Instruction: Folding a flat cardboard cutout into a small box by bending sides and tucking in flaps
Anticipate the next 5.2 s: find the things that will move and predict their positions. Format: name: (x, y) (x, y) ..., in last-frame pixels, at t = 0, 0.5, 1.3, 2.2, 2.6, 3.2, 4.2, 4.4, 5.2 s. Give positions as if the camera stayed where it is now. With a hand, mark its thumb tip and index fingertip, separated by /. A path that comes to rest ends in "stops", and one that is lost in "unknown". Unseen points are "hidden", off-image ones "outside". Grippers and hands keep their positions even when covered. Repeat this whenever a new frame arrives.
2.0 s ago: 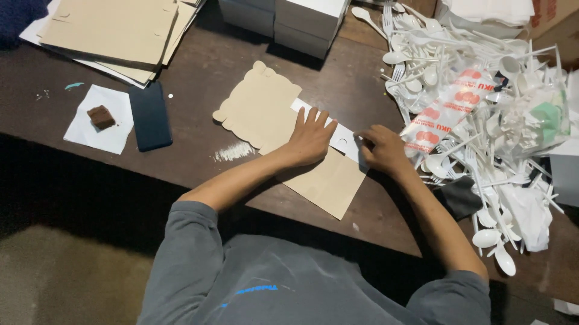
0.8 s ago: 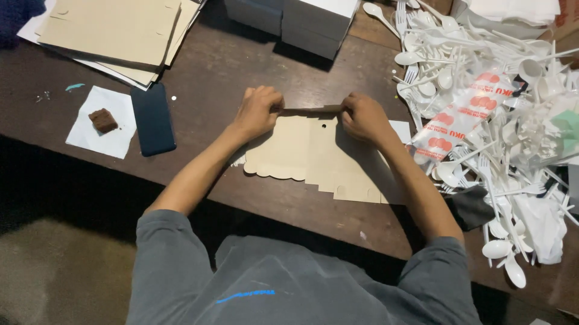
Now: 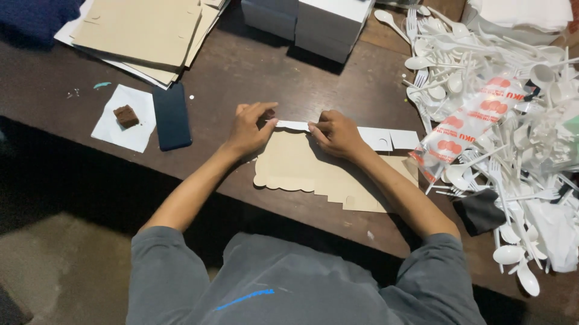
tan and white cardboard box cutout: (335, 164) (335, 166) (336, 165) (337, 165) (337, 166) (321, 124) (345, 172) (347, 166) (345, 172)
left hand: (277, 121)/(278, 109) (284, 128)/(285, 125) (306, 135)/(306, 129) (290, 130)/(283, 127) (290, 129)/(282, 129) (259, 120)/(246, 118) (337, 131)/(337, 113) (329, 129)/(325, 110) (330, 122)/(339, 110)
right hand: (311, 129)/(313, 131) (305, 140)/(290, 126) (315, 135)/(313, 134) (294, 134)/(290, 128) (292, 142)/(287, 125) (305, 144)/(304, 131) (374, 147)/(370, 126) (375, 131)/(393, 110) (362, 145)/(347, 125)

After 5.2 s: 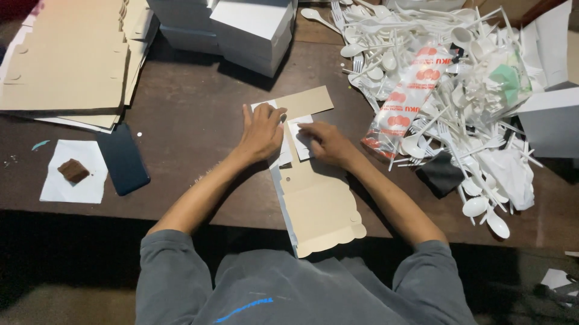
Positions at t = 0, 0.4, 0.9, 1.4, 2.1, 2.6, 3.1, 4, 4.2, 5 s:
tan and white cardboard box cutout: (307, 171) (308, 171) (308, 172) (308, 172) (307, 176) (306, 173) (305, 176) (290, 158) (281, 155) (281, 152)
left hand: (279, 126)/(285, 113) (304, 132)/(303, 117) (302, 132)/(302, 117) (303, 134)/(303, 117) (302, 135)/(291, 110) (301, 135)/(290, 109) (303, 135)/(291, 111) (274, 120)/(270, 108) (268, 115)/(261, 105) (293, 137)/(260, 105)
right hand: (316, 141)/(297, 126) (314, 129)/(309, 119) (327, 159)/(319, 155) (320, 120)/(346, 103) (303, 128)/(300, 116) (289, 116)/(303, 99) (303, 136)/(309, 121) (313, 144)/(322, 126) (299, 153)/(296, 139) (310, 147)/(299, 135)

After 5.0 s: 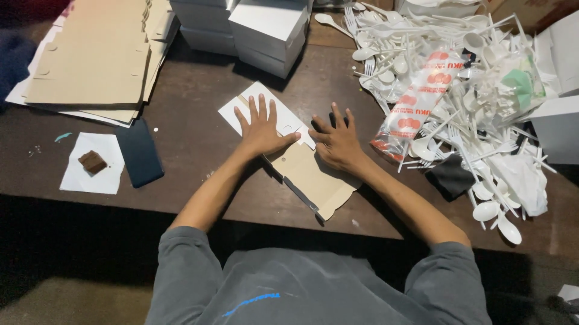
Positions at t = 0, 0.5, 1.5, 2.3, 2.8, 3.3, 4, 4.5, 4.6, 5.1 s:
tan and white cardboard box cutout: (290, 149) (288, 148) (269, 136) (269, 135) (269, 136) (265, 134) (254, 133) stops
left hand: (303, 134)/(273, 102) (300, 132)/(269, 101) (296, 129)/(298, 114) (302, 133)/(298, 116) (301, 133)/(295, 117) (296, 130)/(292, 115) (289, 128)/(281, 112) stops
right hand: (320, 145)/(309, 133) (326, 146)/(325, 129) (306, 131)/(306, 126) (340, 131)/(331, 122) (318, 130)/(308, 117) (331, 129)/(344, 105) (321, 123)/(325, 116) (324, 125)/(323, 115) (324, 126)/(323, 116) (328, 161)/(329, 135)

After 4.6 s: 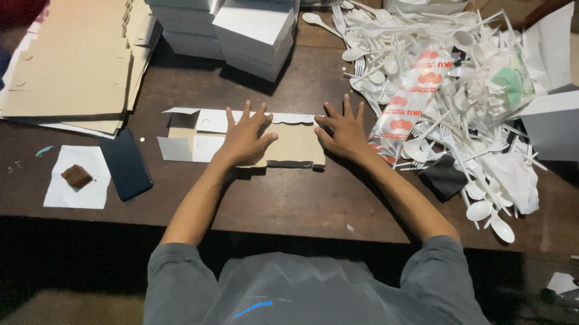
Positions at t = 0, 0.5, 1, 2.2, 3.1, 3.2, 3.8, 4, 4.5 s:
tan and white cardboard box cutout: (244, 138) (244, 137) (243, 136) (256, 140) (308, 163) (309, 162) (314, 166) (315, 168) (314, 173)
left hand: (280, 133)/(272, 116) (283, 134)/(270, 113) (285, 150)/(268, 114) (283, 132)/(269, 107) (305, 114)/(287, 97) (302, 112)/(292, 95) (291, 106)/(293, 89) (286, 109)/(292, 91) (287, 115)/(293, 92)
right hand: (316, 130)/(315, 118) (322, 165)/(321, 139) (314, 155)/(321, 136) (319, 144)/(331, 117) (328, 127)/(332, 118) (338, 123)/(341, 116) (339, 117)/(349, 99) (349, 117)/(347, 94) (345, 121)/(340, 96)

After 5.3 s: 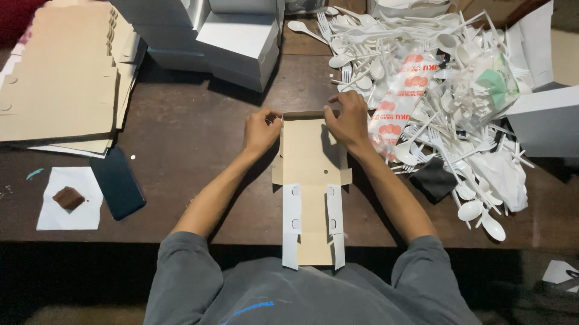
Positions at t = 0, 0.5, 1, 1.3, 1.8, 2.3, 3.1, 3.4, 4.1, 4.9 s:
tan and white cardboard box cutout: (311, 185) (311, 177) (301, 170) (300, 171) (300, 173) (300, 172) (299, 173) (301, 170) (302, 169) (289, 162)
left hand: (277, 120)/(281, 115) (278, 110)/(277, 99) (269, 108)/(262, 99) (270, 110)/(263, 104) (267, 114)/(265, 105) (270, 112)/(266, 107) (276, 108)/(279, 102) (274, 112)/(268, 105) (272, 116)/(270, 112) (243, 105)/(236, 103)
right hand: (326, 107)/(330, 101) (290, 111)/(281, 101) (283, 110)/(283, 97) (285, 108)/(280, 99) (282, 110)/(278, 102) (281, 111)/(280, 94) (283, 112)/(286, 111) (281, 111)/(284, 117) (283, 118)/(281, 121) (297, 100)/(302, 108)

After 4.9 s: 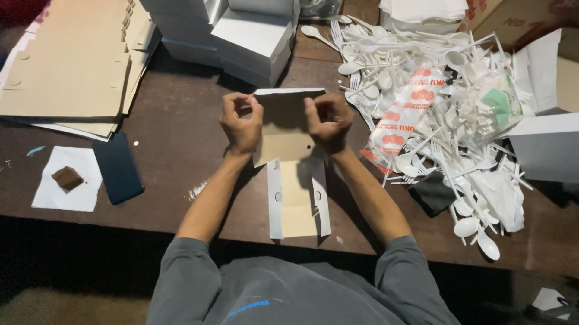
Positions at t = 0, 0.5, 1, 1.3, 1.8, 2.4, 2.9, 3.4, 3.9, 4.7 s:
tan and white cardboard box cutout: (292, 160) (283, 151) (286, 149) (294, 141) (290, 140) (291, 140) (291, 142) (289, 140) (304, 132) (310, 131)
left hand: (252, 100)/(246, 97) (242, 88)/(233, 91) (315, 83)/(311, 83) (319, 81)/(316, 80) (320, 82)/(317, 82) (317, 84)/(317, 85) (316, 86)/(318, 87) (312, 91)/(312, 90) (270, 69)/(269, 71) (275, 111)/(282, 97)
right hand: (306, 99)/(311, 107) (317, 92)/(317, 86) (323, 86)/(320, 85) (336, 82)/(333, 83) (333, 82)/(328, 85) (330, 83)/(326, 87) (324, 85)/(322, 90) (317, 88)/(321, 91) (355, 74)/(358, 75) (352, 75)/(372, 49)

